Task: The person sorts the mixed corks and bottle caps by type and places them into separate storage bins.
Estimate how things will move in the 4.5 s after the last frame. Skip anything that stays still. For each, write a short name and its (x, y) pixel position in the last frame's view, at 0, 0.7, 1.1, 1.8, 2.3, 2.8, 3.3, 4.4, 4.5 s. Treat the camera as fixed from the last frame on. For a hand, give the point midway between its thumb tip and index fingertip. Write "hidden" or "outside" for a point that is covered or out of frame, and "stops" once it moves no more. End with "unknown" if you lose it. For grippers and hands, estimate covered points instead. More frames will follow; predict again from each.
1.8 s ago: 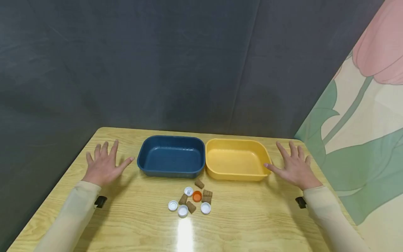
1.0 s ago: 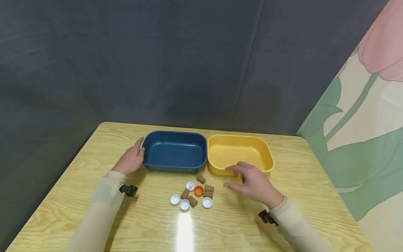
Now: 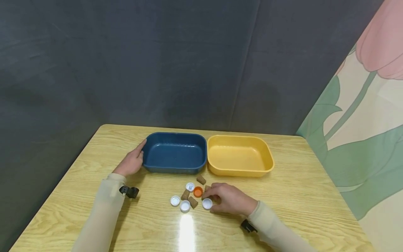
white bottle cap: (207, 204) (207, 204) (209, 202) (215, 187) (222, 172) (229, 156) (237, 147) stops
right hand: (210, 205) (211, 208) (212, 206) (219, 191) (226, 175) (233, 160) (241, 152) stops

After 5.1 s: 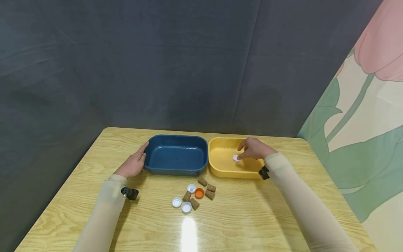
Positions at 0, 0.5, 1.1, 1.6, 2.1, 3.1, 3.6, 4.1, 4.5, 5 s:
brown cork: (210, 195) (210, 195) (210, 195) (210, 195) (210, 194) (210, 192) (209, 186) (202, 170) (196, 155) (189, 148)
right hand: (242, 155) (236, 161) (223, 184) (216, 198) (214, 199) (214, 195) (213, 190) (206, 174) (199, 160) (193, 153)

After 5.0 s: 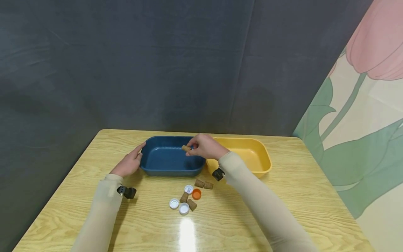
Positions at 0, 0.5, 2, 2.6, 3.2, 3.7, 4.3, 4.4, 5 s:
brown cork: (186, 148) (182, 147) hidden (181, 156) stops
orange bottle cap: (196, 194) (196, 194) (196, 194) (196, 194) (196, 194) (196, 193) (197, 194) (197, 193) (205, 184)
right hand: (190, 153) (185, 151) (182, 162) (195, 188) (200, 193) (199, 195) (199, 197) (199, 195) (207, 186)

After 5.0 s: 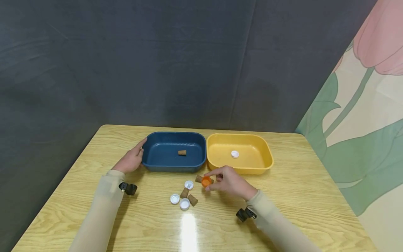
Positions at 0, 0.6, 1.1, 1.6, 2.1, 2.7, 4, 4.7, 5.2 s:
orange bottle cap: (207, 181) (218, 168) (230, 157) (239, 146) (242, 142) (241, 145) hidden (243, 149) (243, 149)
right hand: (208, 184) (221, 171) (233, 161) (242, 149) (245, 145) (244, 148) (239, 155) (221, 183) (214, 185)

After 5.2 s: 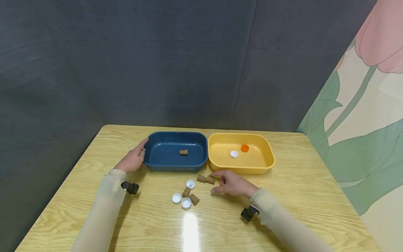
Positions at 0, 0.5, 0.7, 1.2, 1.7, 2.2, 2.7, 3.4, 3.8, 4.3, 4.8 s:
brown cork: (210, 181) (210, 182) (210, 182) (208, 182) (206, 174) (202, 163) (197, 151) (191, 148) (195, 163) stops
right hand: (215, 184) (213, 184) (212, 184) (211, 184) (209, 176) (204, 165) (199, 152) (195, 149) (194, 150) (194, 151) (193, 167)

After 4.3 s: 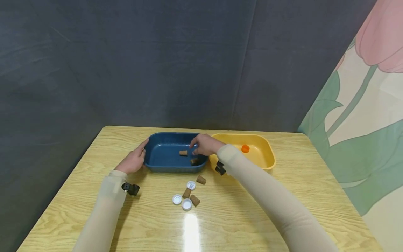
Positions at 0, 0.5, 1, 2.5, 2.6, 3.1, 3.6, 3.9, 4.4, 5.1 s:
brown cork: (195, 200) (195, 200) (195, 200) (195, 196) (195, 194) (194, 178) (190, 164) (191, 156) (192, 149) hidden
right hand: (196, 152) (194, 167) (198, 195) (199, 199) (199, 197) (197, 181) (194, 166) (195, 157) (196, 151) (197, 153)

